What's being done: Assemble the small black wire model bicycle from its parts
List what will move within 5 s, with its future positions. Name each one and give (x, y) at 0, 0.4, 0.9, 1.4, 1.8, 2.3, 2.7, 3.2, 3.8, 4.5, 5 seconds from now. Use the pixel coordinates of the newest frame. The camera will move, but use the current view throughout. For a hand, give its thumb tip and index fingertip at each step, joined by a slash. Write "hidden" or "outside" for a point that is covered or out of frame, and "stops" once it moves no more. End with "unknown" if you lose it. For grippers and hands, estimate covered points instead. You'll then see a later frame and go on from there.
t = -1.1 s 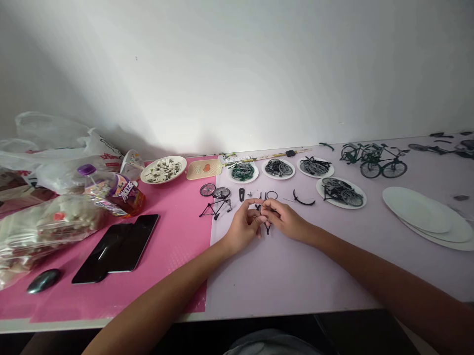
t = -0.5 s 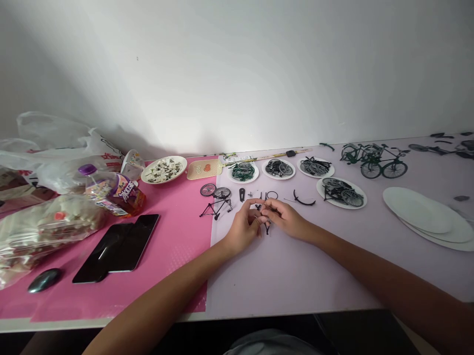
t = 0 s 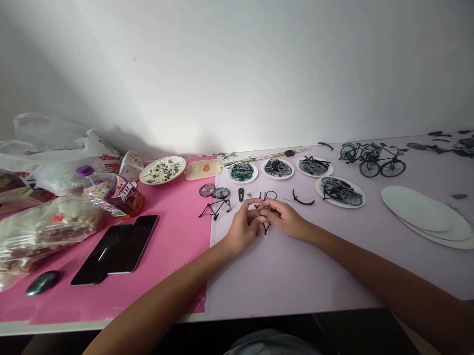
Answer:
small black wire handlebar and fork piece: (264, 222) (264, 221) (261, 217) (260, 215) stops
left hand: (266, 215)/(262, 204) (265, 216)/(262, 204) (270, 214)/(265, 208) (268, 214)/(264, 213) (267, 211)/(258, 212) (267, 210)/(258, 211) (265, 209)/(256, 211) (266, 211)/(257, 214) stops
right hand: (261, 211)/(260, 213) (262, 212)/(263, 215) (263, 210)/(263, 214) (264, 211)/(263, 207) (268, 210)/(270, 213) (267, 209)/(267, 210) (265, 208)/(266, 210) (264, 208)/(263, 210) (265, 210)/(266, 210) (266, 205)/(274, 219) (267, 212)/(271, 212)

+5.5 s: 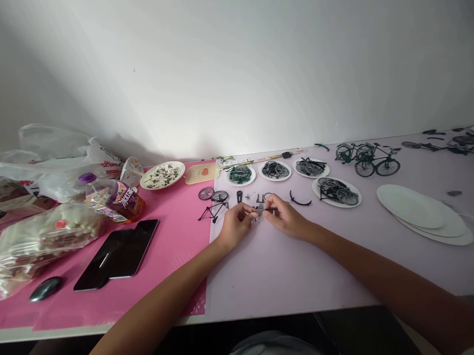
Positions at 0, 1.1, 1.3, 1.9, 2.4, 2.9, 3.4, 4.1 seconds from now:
small black wire handlebar and fork piece: (258, 212) (264, 219) (264, 221) (264, 221) (262, 220) (261, 219) (262, 205) (261, 206)
left hand: (260, 212)/(254, 215) (249, 205)/(248, 206) (250, 205)/(250, 206) (253, 202)/(249, 205) (251, 201)/(248, 204) (252, 201)/(251, 202) (253, 203)/(245, 198) (255, 204)/(248, 200)
right hand: (264, 214)/(268, 212) (258, 221)/(255, 220) (258, 223)/(254, 224) (257, 223)/(257, 225) (258, 223)/(258, 226) (260, 222)/(259, 226) (264, 204)/(263, 209) (262, 206)/(261, 209)

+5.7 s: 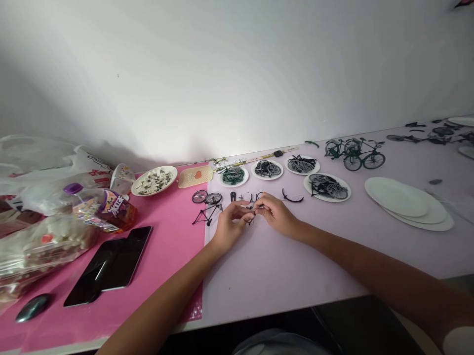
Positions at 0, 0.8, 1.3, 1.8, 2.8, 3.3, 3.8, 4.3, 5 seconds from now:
left hand: (253, 214)/(249, 205) (249, 211)/(244, 202) (248, 209)/(241, 200) (248, 209)/(241, 201) (248, 209)/(241, 203) (250, 213)/(244, 205) (250, 213)/(246, 206) (246, 208)/(243, 207) (243, 202)/(243, 203)
right hand: (258, 208)/(256, 212) (257, 205)/(255, 204) (256, 206)/(257, 208) (256, 206)/(256, 207) (254, 210)/(256, 210) (255, 205)/(262, 216) (254, 210)/(260, 219) (252, 220)/(249, 217) (253, 219)/(251, 218)

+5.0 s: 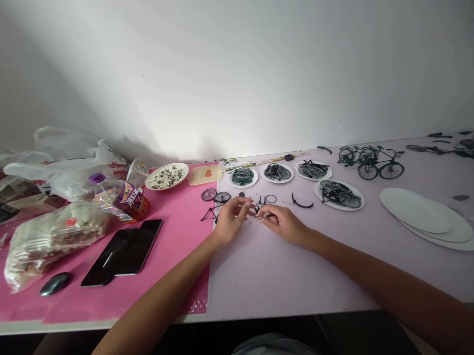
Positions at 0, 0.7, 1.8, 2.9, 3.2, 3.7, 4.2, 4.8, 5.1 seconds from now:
black model bicycle frame with rear wheel: (217, 208) (219, 208) (237, 197) (244, 201) stops
left hand: (253, 203)/(252, 203) (218, 228)/(216, 218) (243, 214)/(237, 210) (254, 217)/(248, 210) (254, 217)/(248, 209) (254, 216)/(249, 209) (253, 215)/(249, 209) (256, 220)/(250, 213) (256, 221)/(250, 216)

